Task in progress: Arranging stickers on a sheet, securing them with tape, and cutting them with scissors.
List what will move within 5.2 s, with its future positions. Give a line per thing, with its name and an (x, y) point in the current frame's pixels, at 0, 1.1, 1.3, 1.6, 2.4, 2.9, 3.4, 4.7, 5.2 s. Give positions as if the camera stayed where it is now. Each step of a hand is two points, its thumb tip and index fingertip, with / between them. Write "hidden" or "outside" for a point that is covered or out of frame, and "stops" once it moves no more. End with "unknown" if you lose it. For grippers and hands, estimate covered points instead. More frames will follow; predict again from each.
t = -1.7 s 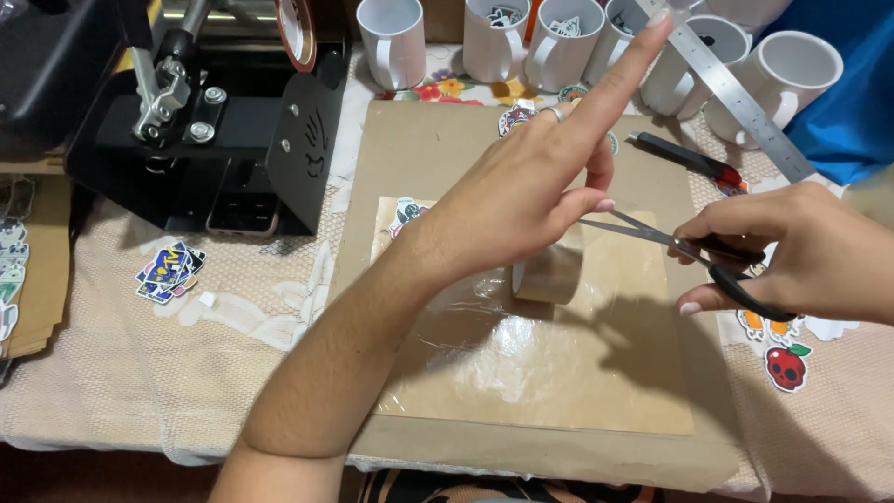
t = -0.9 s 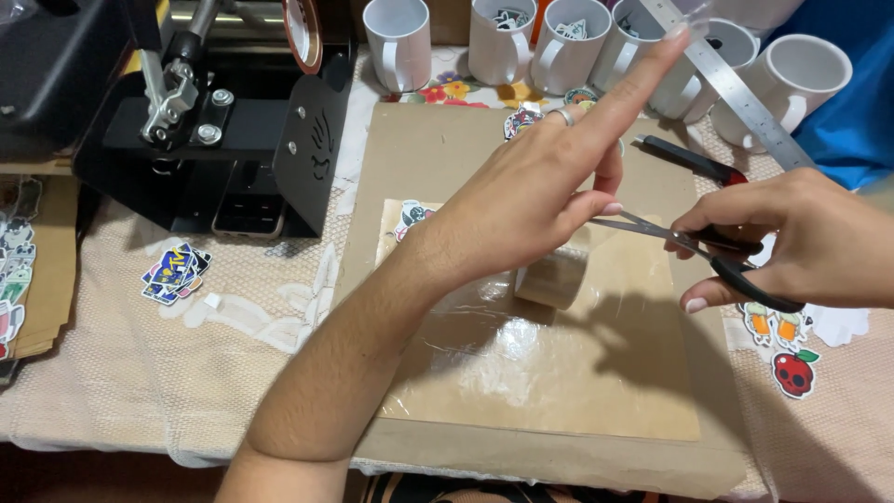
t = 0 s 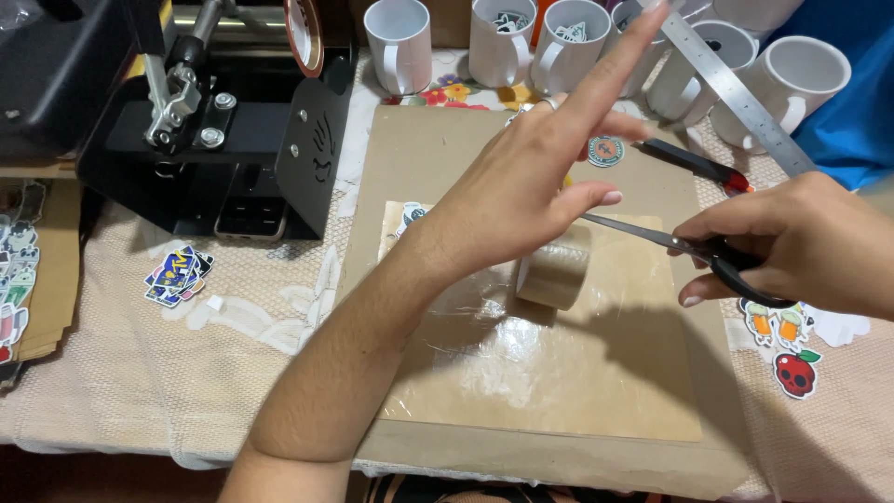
black-handled scissors: (683, 246) (728, 241) (708, 256) (679, 250) (676, 253) (679, 246) (683, 239) (644, 224) (644, 224)
wide roll of clear tape: (553, 268) (553, 268) (553, 268) (553, 268) (553, 268) (553, 268) (553, 268) (590, 253) (725, 205)
small piece of clear tape: hidden hidden hidden hidden hidden hidden hidden (728, 155) (661, 104)
small piece of clear tape: hidden hidden hidden hidden hidden hidden (636, 52) (752, 2) outside
left hand: (607, 204)/(644, 18) (595, 204)/(661, 40) (600, 202)/(661, 40) (590, 197)/(657, 40) (615, 180)/(621, 10) (630, 152)/outside (590, 267)/(630, 70) (593, 235)/outside (564, 201)/outside
right hand: (690, 302)/(682, 246) (717, 301)/(733, 249) (708, 312)/(711, 258) (680, 307)/(681, 261) (680, 306)/(676, 259) (679, 291)/(684, 244) (677, 277)/(687, 239) (598, 301)/(588, 288) (729, 243)/(725, 237)

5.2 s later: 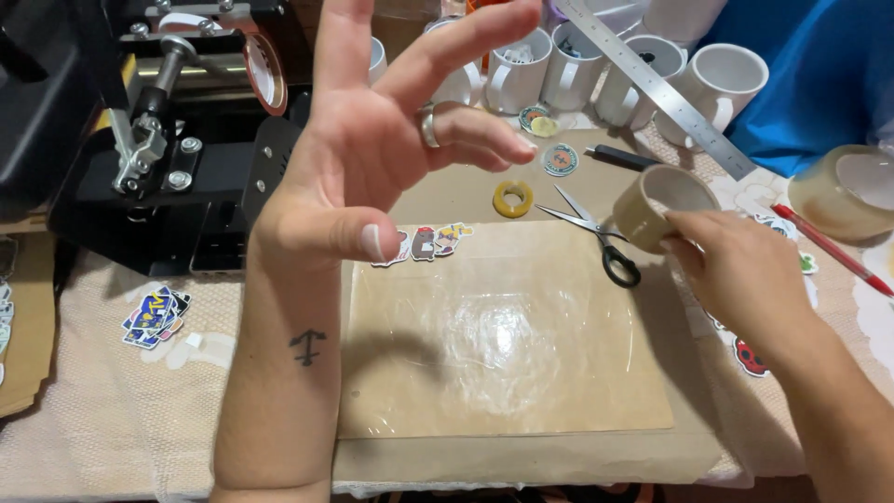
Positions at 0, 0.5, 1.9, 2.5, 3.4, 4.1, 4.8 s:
wide roll of clear tape: (665, 208) hidden (640, 187) stops
small piece of clear tape: (548, 137) (529, 123) (228, 171) (236, 175) hidden hidden hidden
small piece of clear tape: (569, 12) outside hidden hidden (191, 84) (241, 137) (251, 146)
left hand: (449, 234)/outside (404, 186)/outside outside outside (24, 34)/outside outside outside
right hand: (678, 242)/(674, 237) (589, 168)/(557, 140) (248, 180)/(269, 187) (247, 178)/(291, 194) (258, 101)/(264, 103) (263, 137)/(284, 148) (254, 151)/(299, 157)

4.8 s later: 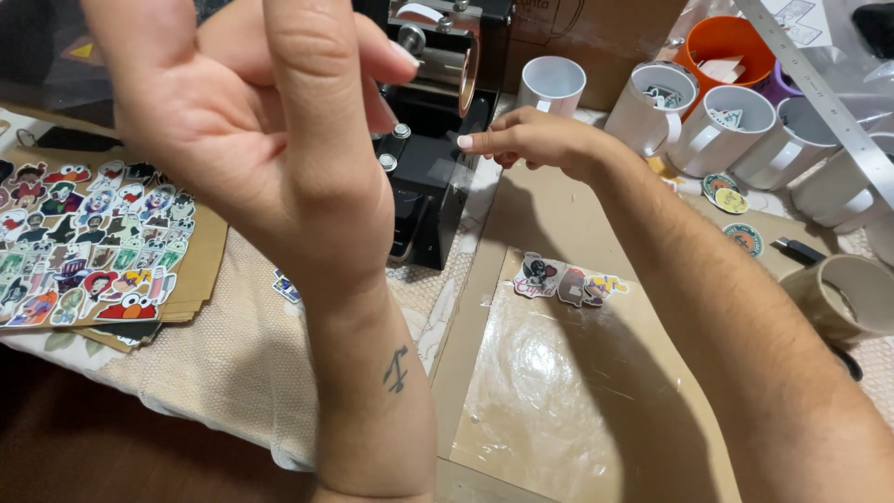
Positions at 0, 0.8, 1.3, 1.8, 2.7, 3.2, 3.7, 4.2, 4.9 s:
small piece of clear tape: hidden outside outside outside (801, 368) (688, 388) (669, 401) stops
left hand: outside/(370, 49) outside outside outside (734, 330)/(717, 315) (666, 401)/(678, 403) (660, 403)/(661, 410) (658, 398)/(651, 381) (637, 391)/(644, 386)
right hand: (459, 145)/(491, 161) outside outside outside (807, 377)/(810, 378) (696, 400)/(698, 401) (681, 411)/(675, 402) (685, 408)/(682, 401) (691, 422)/(701, 412)

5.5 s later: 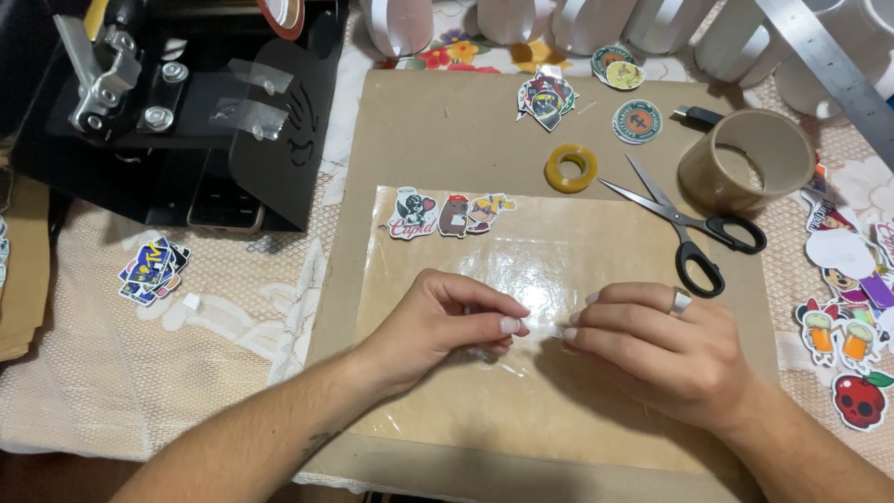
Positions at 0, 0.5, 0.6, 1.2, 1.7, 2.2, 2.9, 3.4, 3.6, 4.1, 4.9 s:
black-handled scissors: (676, 218) (676, 218) (676, 218) (676, 218) (676, 218) (676, 218) (676, 215) (695, 234) (660, 267) (554, 366) (564, 349)
small piece of clear tape: (546, 331) (554, 330) (555, 331) (549, 326) (551, 322) (547, 321) (531, 305) (523, 300) (516, 290) (498, 275) hidden
left hand: (515, 325)/(527, 313) (512, 321)/(531, 315) (517, 321)/(535, 314) (529, 328)/(531, 309) (521, 309)/(521, 308) (529, 325)/(530, 277) (520, 306)/(528, 305) (512, 302)/(514, 294) (500, 292)/(503, 283) (482, 278)/(491, 272) (466, 266)/(440, 181)
right hand: (572, 343)/(572, 331) (582, 336)/(585, 327) (585, 332)/(585, 326) (565, 343)/(573, 336) (565, 338)/(568, 326) (565, 323)/(560, 316) (687, 232)/(693, 190) (709, 273)/(710, 246) (656, 322)/(655, 257) (523, 426)/(552, 388) (553, 420)/(583, 398)

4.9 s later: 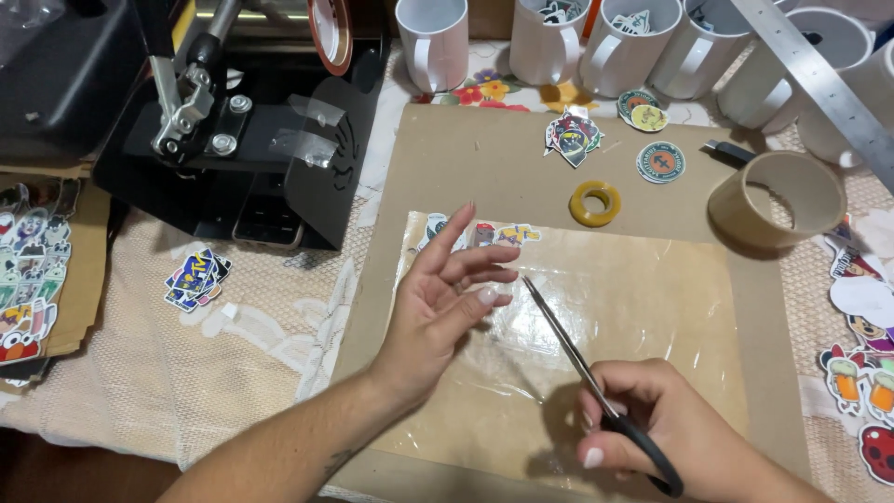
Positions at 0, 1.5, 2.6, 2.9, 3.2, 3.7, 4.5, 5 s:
black-handled scissors: (588, 380) (654, 288) stops
red skull apple sticker: (877, 451) (877, 451) (668, 407) (586, 393) (582, 396) (584, 395) (605, 395) (605, 390)
left hand: (496, 294)/(474, 212) (480, 293)/(460, 222) (497, 346)/(490, 282) (530, 390)/(545, 375) (549, 426)/(553, 412) (581, 475)/(597, 449) (550, 425)/(549, 412) (566, 449)/(577, 441)
right hand: (574, 451)/(604, 431) (884, 374)/outside (735, 465)/(705, 438) (631, 448)/(602, 423) (619, 469)/(593, 432) outside/(589, 439) (620, 455)/(603, 441) (618, 455)/(605, 434)

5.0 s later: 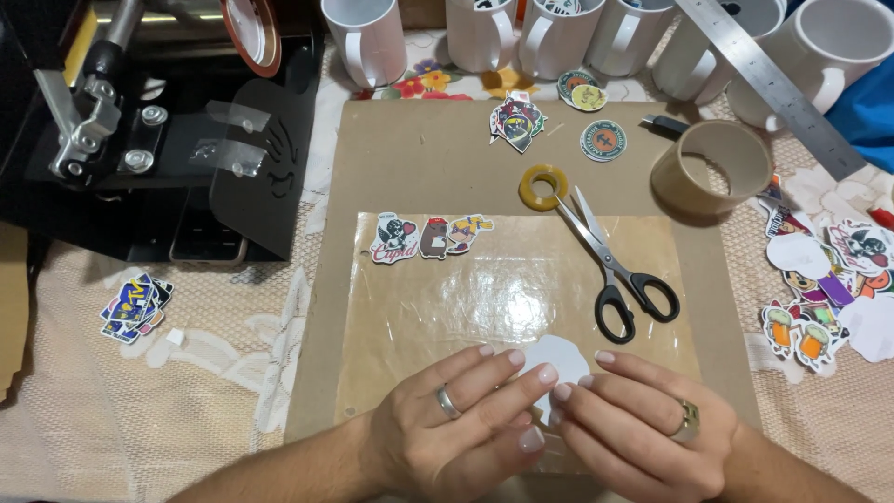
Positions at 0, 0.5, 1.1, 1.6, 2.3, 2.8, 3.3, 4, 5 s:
red skull apple sticker: (556, 374) (551, 354) (514, 240) (520, 237) (507, 242) stops
left hand: (525, 437)/(533, 428) (502, 364)/(452, 290) (484, 325)/(437, 214) (484, 331)/(431, 216) (483, 331)/(431, 215) (483, 330)/(431, 215) (478, 321)/(447, 218) (457, 278)/(470, 264) (493, 332)/(493, 289)
right hand: (576, 436)/(564, 416) (563, 359)/(568, 356) (529, 237)/(531, 201) (534, 230)/(534, 185) (521, 230)/(534, 199) (516, 239)/(538, 207) (518, 252)/(519, 255) (651, 316)/(641, 265) (518, 328)/(522, 334)

